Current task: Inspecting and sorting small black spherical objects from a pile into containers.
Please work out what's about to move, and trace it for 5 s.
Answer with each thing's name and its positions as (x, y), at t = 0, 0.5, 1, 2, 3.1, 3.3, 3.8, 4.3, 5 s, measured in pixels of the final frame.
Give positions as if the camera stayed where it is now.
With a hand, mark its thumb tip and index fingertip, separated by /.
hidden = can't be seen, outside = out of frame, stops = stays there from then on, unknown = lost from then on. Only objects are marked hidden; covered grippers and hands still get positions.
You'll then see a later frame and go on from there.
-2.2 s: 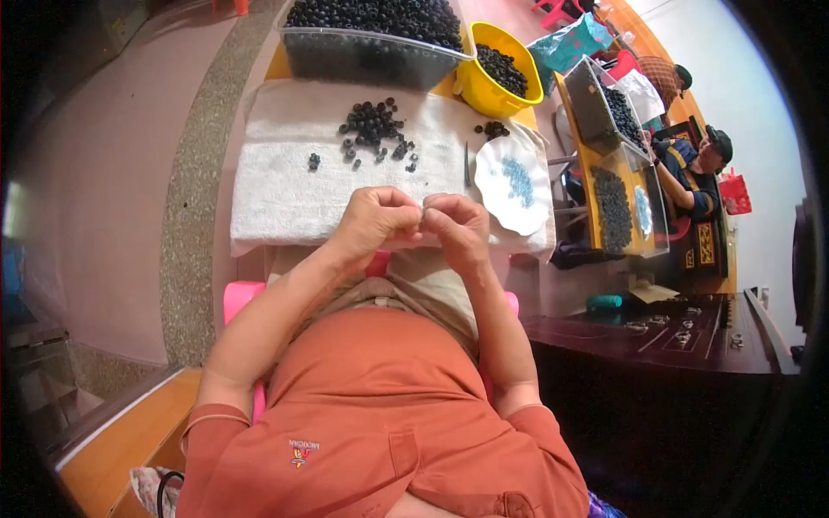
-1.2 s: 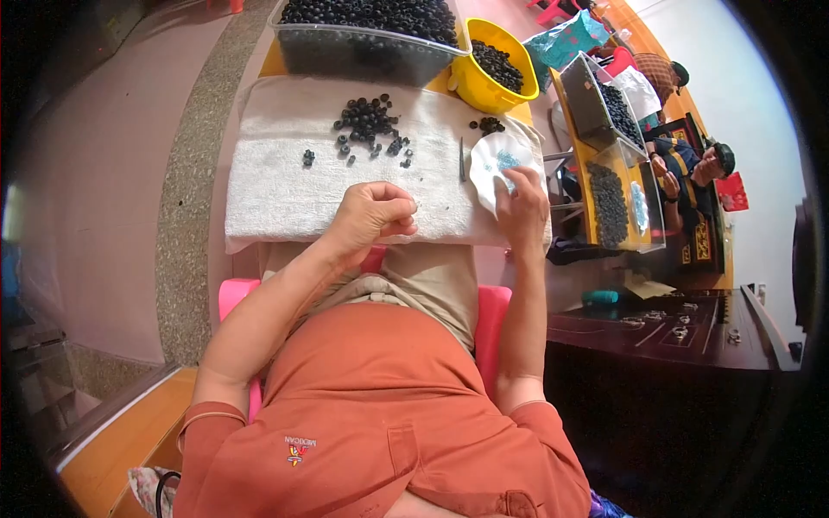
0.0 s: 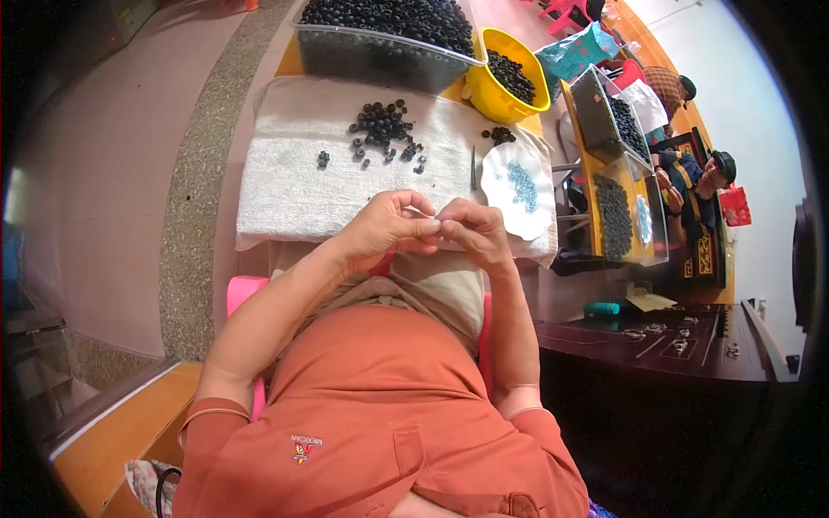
small black round cap: (439, 225) (425, 199) (421, 193) (415, 187) (421, 199) stops
tiny black insert: hidden hidden (415, 169) (434, 160) (424, 196) (424, 198) hidden hidden hidden
left hand: (434, 220)/(433, 214) (422, 201)/(420, 200) (412, 187)/(412, 184) (409, 185)/(407, 183) (416, 197)/(417, 193) stops
right hand: (443, 225)/(439, 224) (429, 214)/(426, 201) (424, 174)/(423, 167) (437, 166)/(432, 160) (428, 200)/(424, 194) stops

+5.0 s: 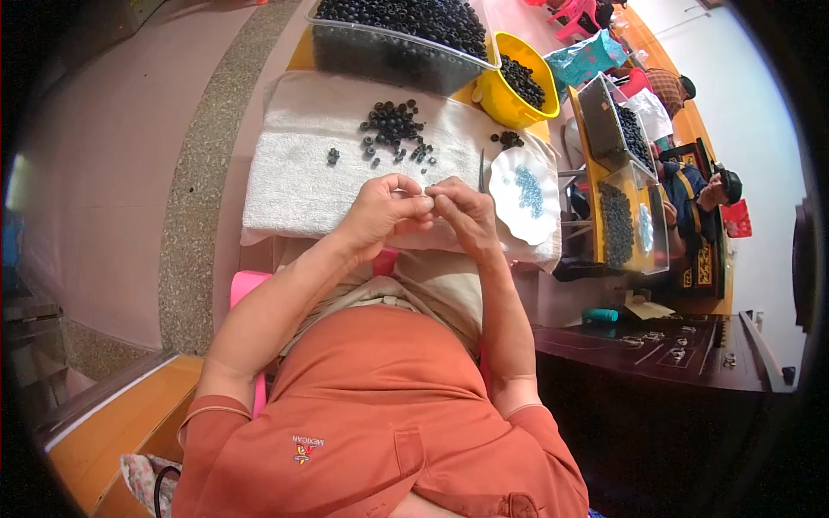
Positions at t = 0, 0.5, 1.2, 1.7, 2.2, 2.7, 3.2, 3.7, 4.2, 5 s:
small black round cap: (430, 198) (429, 194) (431, 192) (434, 195) (432, 193) (478, 171) hidden hidden hidden hidden
right hand: (436, 202)/(427, 194) (423, 209)/(428, 182) (423, 208)/(433, 183) (428, 207)/(438, 185) (426, 207)/(435, 190) (475, 177)/(483, 164) (519, 109)/(524, 101) (436, 138)/(433, 126) (426, 135)/(423, 127) (419, 139)/(421, 129)

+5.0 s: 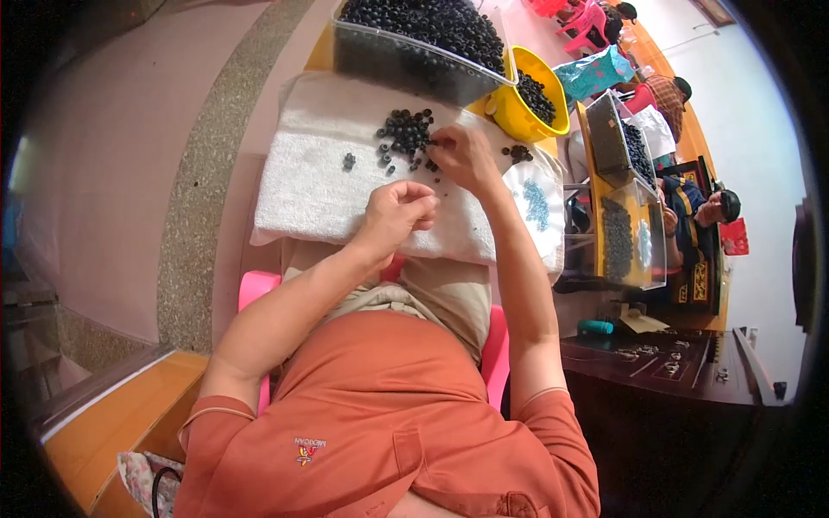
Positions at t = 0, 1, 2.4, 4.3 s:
small black round cap: (430, 144) (442, 210) (440, 215) hidden
right hand: (433, 148)/(435, 138) (434, 221)/(434, 202) (526, 202)/(521, 189) (528, 207)/(527, 199)

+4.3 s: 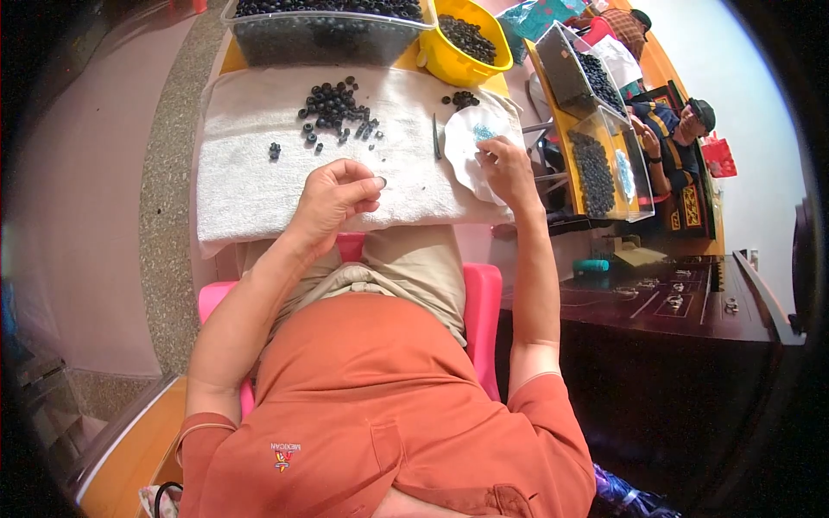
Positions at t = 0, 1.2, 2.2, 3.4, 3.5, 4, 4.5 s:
tiny pale blue disc: hidden (464, 147) (395, 191) hidden hidden hidden hidden
right hand: (484, 154)/(481, 145) (470, 148)/(471, 146) (402, 192)/(399, 185) (390, 194)/(382, 176) (392, 190)/(384, 174) (371, 139)/(377, 127) (379, 136)/(379, 127)

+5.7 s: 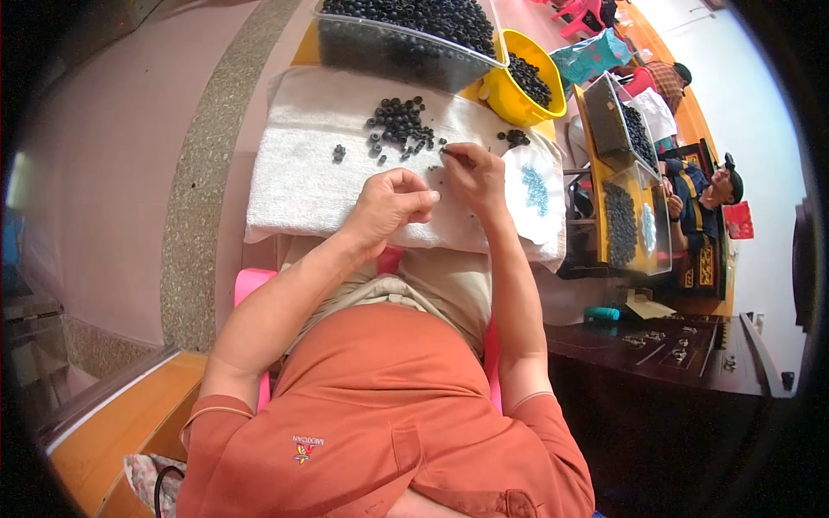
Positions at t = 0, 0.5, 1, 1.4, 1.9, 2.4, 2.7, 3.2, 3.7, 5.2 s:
tiny black insert: (443, 152) (447, 163) (443, 188) (443, 196) (440, 197) hidden hidden hidden hidden hidden
right hand: (448, 157)/(449, 149) (448, 171)/(447, 164) (448, 191)/(445, 184) (449, 198)/(444, 192) (445, 203)/(439, 194) (435, 210)/(438, 188) (429, 212)/(433, 189) (427, 203)/(435, 181) (430, 204)/(437, 186) (548, 87)/(560, 76)

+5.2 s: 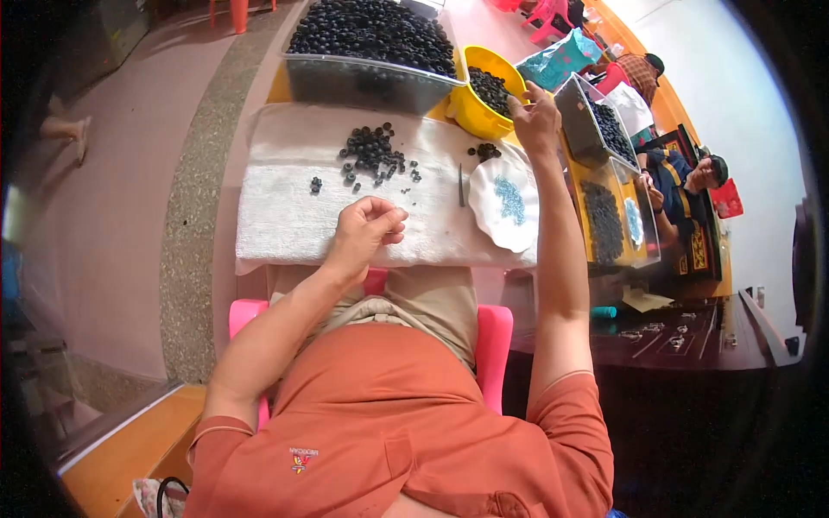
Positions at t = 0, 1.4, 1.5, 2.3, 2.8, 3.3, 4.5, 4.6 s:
small black round cap: hidden hidden hidden (386, 165) (397, 200) (400, 204) (406, 209) (405, 209)
left hand: (402, 212)/(397, 214) (406, 212)/(401, 212) (404, 212)/(399, 212) (393, 203)/(393, 206) (388, 198)/(392, 198) (392, 201)/(394, 198) (403, 207)/(402, 206) (403, 208)/(402, 207)
right hand: (512, 96)/(523, 84) (387, 170)/(383, 158) (383, 170)/(378, 157) (386, 177)/(390, 162) (398, 209)/(399, 198) (401, 216)/(395, 193) (411, 217)/(409, 213) (412, 218)/(409, 213)

